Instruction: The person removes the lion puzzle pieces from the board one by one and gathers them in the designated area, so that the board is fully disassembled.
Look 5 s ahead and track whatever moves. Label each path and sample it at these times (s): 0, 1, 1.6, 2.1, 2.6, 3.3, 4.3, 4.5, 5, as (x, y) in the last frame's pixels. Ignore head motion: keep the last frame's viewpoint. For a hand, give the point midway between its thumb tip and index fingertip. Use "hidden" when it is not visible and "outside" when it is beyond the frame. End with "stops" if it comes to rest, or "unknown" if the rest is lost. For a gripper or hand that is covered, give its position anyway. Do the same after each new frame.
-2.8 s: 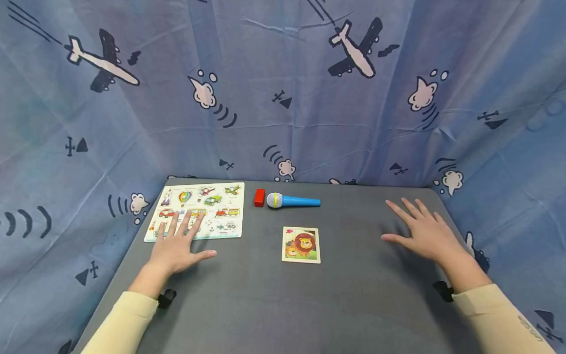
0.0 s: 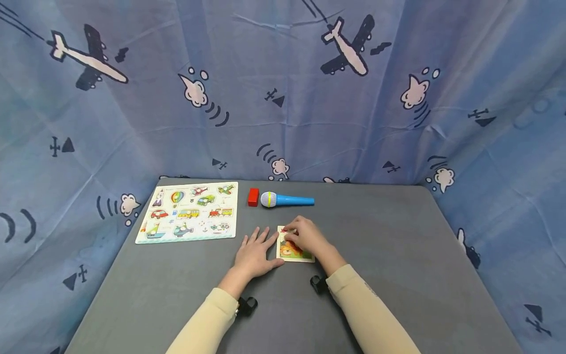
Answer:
cream jigsaw piece with pink-red patch: (285, 232) (286, 230) (292, 227) (322, 222) (337, 226) (339, 227) hidden hidden (339, 227)
right hand: (293, 232) (292, 231) (299, 222) (330, 215) (344, 219) (348, 218) (328, 219) (322, 222) (304, 229)

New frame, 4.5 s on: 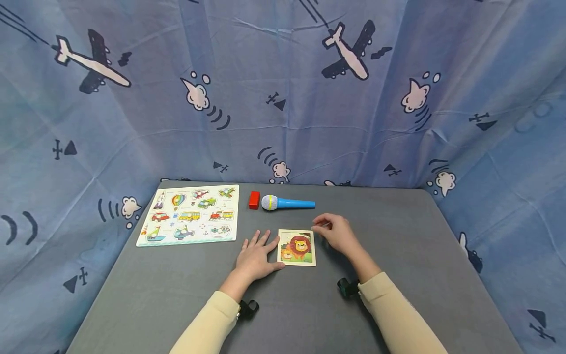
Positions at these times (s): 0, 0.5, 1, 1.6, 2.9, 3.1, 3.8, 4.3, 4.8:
cream jigsaw piece with brown mane: (296, 237) (296, 237) (295, 236) (297, 235) (312, 225) (326, 225) (356, 228) stops
right hand: (322, 225) (305, 232) (299, 237) (299, 238) (324, 222) (337, 221) (368, 223) (369, 226) (368, 220)

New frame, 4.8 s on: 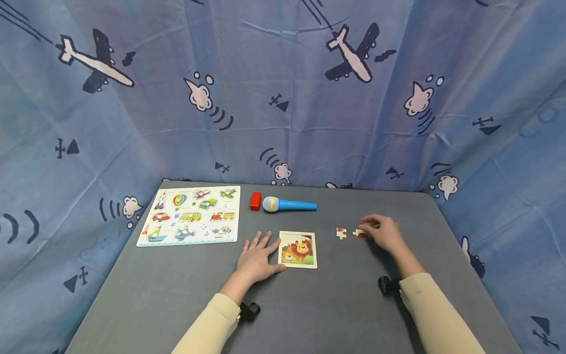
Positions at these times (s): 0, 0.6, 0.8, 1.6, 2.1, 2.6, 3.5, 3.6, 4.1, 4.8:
jigsaw corner piece with lion ear: (307, 240) (307, 240) (307, 240) (307, 240) (308, 240) (309, 238) (329, 228) (335, 229) (355, 227) (375, 232)
right hand: (369, 222) (353, 222) (343, 226) (313, 237) (311, 241) (312, 239) (335, 222) (341, 221) (361, 221) (383, 225)

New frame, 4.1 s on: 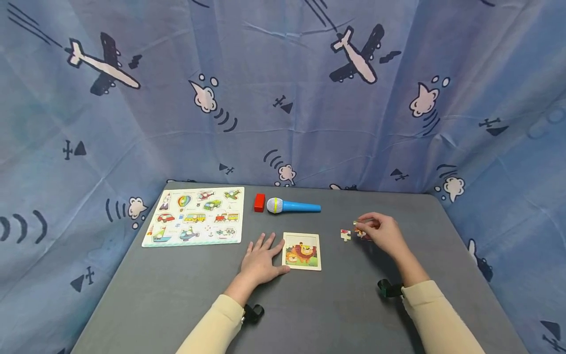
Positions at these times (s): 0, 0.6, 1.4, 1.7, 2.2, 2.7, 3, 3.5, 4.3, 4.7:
jigsaw corner piece with lion ear: (359, 229) (380, 234) stops
right hand: (365, 223) (388, 227) (390, 230) (388, 224) (375, 222) (355, 227) (341, 230) (314, 237) (299, 244) (297, 249)

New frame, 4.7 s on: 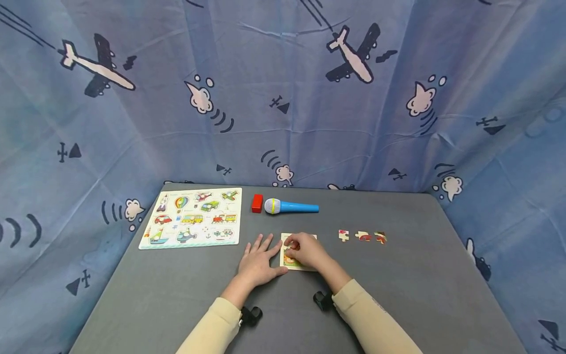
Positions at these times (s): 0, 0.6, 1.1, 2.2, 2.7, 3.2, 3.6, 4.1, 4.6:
green and orange jigsaw piece: (288, 251) (290, 249) (289, 247) (337, 244) (344, 250) stops
right hand: (295, 250) (296, 248) (297, 244) (348, 240) (355, 247) (351, 238) (335, 233) (312, 242) (306, 249)

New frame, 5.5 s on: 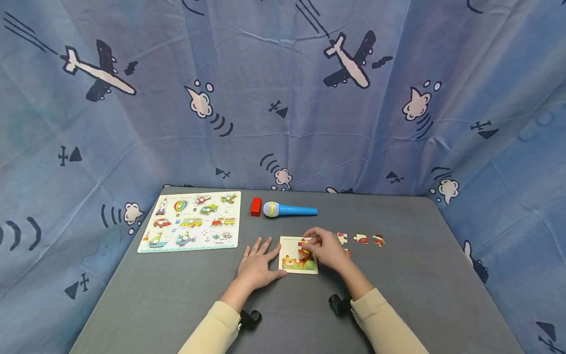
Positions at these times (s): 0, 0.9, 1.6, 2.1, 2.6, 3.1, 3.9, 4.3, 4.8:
orange-brown lion face jigsaw piece: (304, 248) (354, 251) (363, 255) stops
jigsaw edge piece with mane and greenery: (309, 256) (309, 256) (309, 256) (309, 256) (309, 256) (309, 256) (307, 252) (306, 251) (327, 247)
right hand: (312, 242) (361, 241) (372, 248) (361, 241) (338, 238) (316, 247) (313, 252) (314, 248) (337, 242)

